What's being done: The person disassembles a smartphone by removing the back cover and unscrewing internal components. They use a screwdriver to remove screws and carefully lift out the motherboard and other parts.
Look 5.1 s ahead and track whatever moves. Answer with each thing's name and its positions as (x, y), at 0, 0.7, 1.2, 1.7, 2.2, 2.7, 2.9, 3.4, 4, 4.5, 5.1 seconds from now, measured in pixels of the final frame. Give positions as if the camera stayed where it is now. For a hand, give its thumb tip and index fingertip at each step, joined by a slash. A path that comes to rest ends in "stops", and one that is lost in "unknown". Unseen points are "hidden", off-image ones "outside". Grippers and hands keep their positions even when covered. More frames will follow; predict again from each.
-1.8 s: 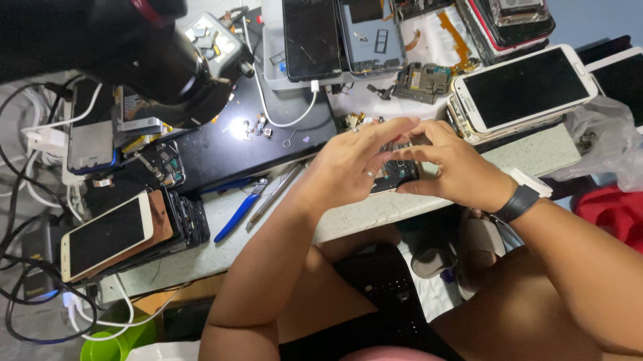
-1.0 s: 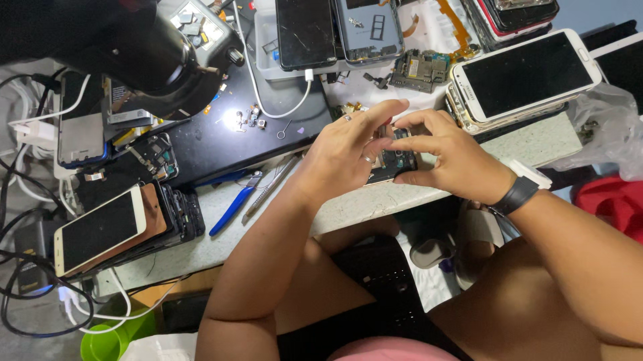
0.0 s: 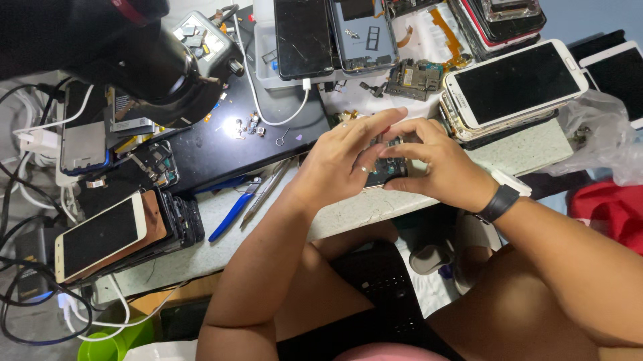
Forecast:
opened smartphone with gold frame: (360, 169) (359, 172) (359, 170) (358, 171) (358, 169) (357, 170) (358, 170) (357, 168) (355, 169) (352, 170) (347, 175)
silver precision screwdriver with red cap: (383, 139) (378, 137) (378, 134) (379, 143) (382, 139) (378, 141) (377, 141) (361, 133) (372, 134) (371, 132) (376, 128)
left hand: (383, 150)/(398, 112) (381, 148)/(391, 106) (381, 145)/(385, 114) (384, 151)/(396, 113) (385, 151)/(395, 110) (385, 153)/(390, 108) (383, 153)/(391, 108) (368, 131)/(350, 88) (383, 142)/(371, 95) (383, 137)/(367, 90) (377, 135)/(378, 94)
right hand: (391, 189)/(382, 155) (389, 189)/(383, 146) (391, 189)/(383, 145) (390, 189)/(385, 148) (391, 188)/(385, 147) (390, 189)/(385, 148) (389, 189)/(384, 149) (388, 184)/(381, 148) (388, 162)/(391, 153) (379, 167)/(392, 154) (385, 184)/(387, 132)

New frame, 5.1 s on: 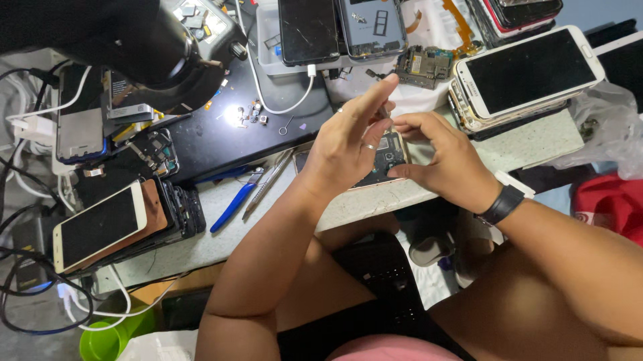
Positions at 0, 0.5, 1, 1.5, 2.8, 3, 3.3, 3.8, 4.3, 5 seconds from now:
silver precision screwdriver with red cap: (385, 115) (390, 118) (392, 119) (394, 120) (394, 120) (392, 120) (395, 124) (390, 120) (395, 134) (390, 125)
left hand: (385, 123)/(387, 79) (389, 125)/(398, 80) (383, 127)/(404, 88) (382, 130)/(409, 93) (401, 127)/(408, 80) (402, 125)/(406, 80) (398, 128)/(410, 85) (393, 119)/(400, 78) (402, 126)/(410, 89) (395, 129)/(398, 86)
right hand: (391, 175)/(395, 120) (389, 176)/(396, 120) (389, 177)/(401, 114) (389, 177)/(400, 113) (391, 161)/(401, 111) stops

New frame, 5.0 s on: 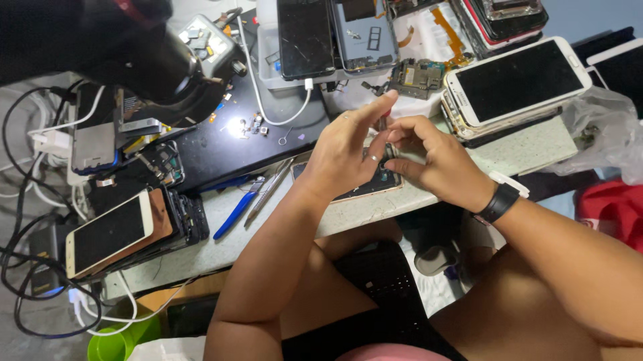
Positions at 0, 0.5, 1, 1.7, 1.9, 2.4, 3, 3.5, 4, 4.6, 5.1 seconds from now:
opened smartphone with gold frame: (347, 174) (347, 174) (347, 174) (351, 174) (358, 171) (353, 171) (353, 168) stops
silver precision screwdriver with red cap: (385, 132) (373, 121) (367, 123) (377, 127) (378, 130) (392, 139) (390, 135) hidden hidden hidden (397, 142)
left hand: (391, 136)/(390, 95) (382, 124)/(357, 86) (376, 122)/(352, 79) (385, 135)/(380, 94) (386, 139)/(384, 100) (399, 149)/(408, 116) (397, 142)/(401, 108) (395, 147)/(399, 116) (399, 150)/(399, 119) (400, 156)/(403, 126) (393, 158)/(398, 126)
right hand: (389, 166)/(392, 126) (390, 156)/(393, 129) (394, 150)/(394, 143) (394, 193)/(386, 130) (398, 184)/(388, 124) (398, 184)/(394, 125) (398, 188)/(396, 120) (396, 185)/(400, 119) (398, 187)/(403, 116) (403, 184)/(403, 118) (411, 185)/(405, 125)

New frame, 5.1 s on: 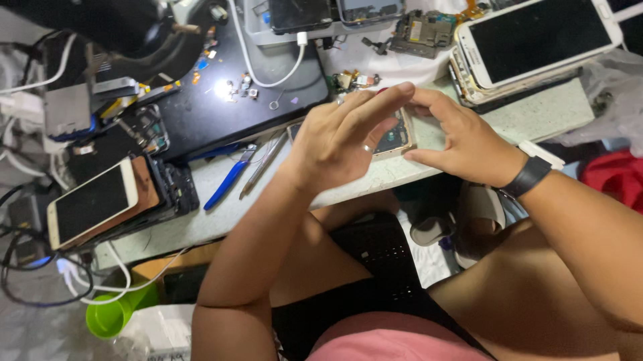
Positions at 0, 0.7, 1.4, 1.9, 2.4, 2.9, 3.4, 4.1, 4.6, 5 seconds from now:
silver precision screwdriver with red cap: (394, 108) (393, 139) (402, 136) hidden hidden hidden hidden hidden hidden (412, 139)
left hand: (389, 127)/(395, 88) (394, 145)/(390, 119) (393, 150)/(407, 117) (404, 157)/(446, 122) (412, 151)/(435, 118) (412, 148)/(422, 117) (414, 157)/(430, 127) (416, 156)/(433, 132) (410, 154)/(424, 124) (409, 151)/(423, 121)
right hand: (408, 157)/(403, 91) (409, 156)/(396, 98) (406, 158)/(397, 115) (407, 158)/(395, 125) (405, 160)/(396, 128) (404, 163)/(394, 125) (406, 160)/(401, 130) (409, 160)/(408, 141) (407, 163)/(405, 137) (405, 157)/(401, 125)

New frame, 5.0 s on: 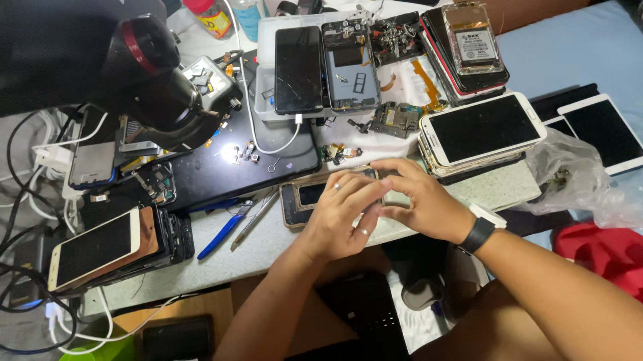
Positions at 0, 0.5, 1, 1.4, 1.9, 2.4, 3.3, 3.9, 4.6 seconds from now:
silver precision screwdriver with red cap: (378, 199) (368, 195) (349, 189) (358, 190) (367, 190) (366, 192) (350, 184) (336, 196) hidden
left hand: (378, 208)/(383, 185) (374, 204)/(372, 176) (363, 192)/(344, 167) (367, 196)/(356, 170) (374, 198)/(365, 174) (372, 198)/(362, 173) (356, 191)/(333, 165) (342, 203)/(329, 179) (358, 224)/(383, 196)
right hand: (380, 214)/(375, 186) (377, 212)/(377, 194) (379, 213)/(376, 198) (378, 213)/(375, 200) (379, 212)/(377, 196) (379, 212)/(376, 197) (374, 206)/(368, 197) (370, 215)/(361, 200) (371, 216)/(362, 192)

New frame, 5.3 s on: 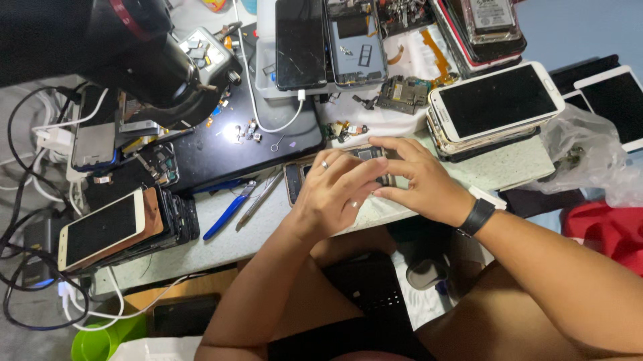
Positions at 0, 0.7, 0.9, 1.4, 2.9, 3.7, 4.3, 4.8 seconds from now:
left hand: (370, 186)/(377, 162) (367, 183)/(360, 161) (363, 183)/(360, 163) (368, 185)/(369, 166) (368, 188)/(371, 166) (356, 177)/(331, 154) (361, 178)/(338, 151) (354, 176)/(324, 156)
right hand: (377, 196)/(371, 171) (376, 195)/(371, 178) (375, 195)/(369, 175) (373, 196)/(368, 173) (372, 196)/(368, 173) (370, 197)/(365, 179) stops

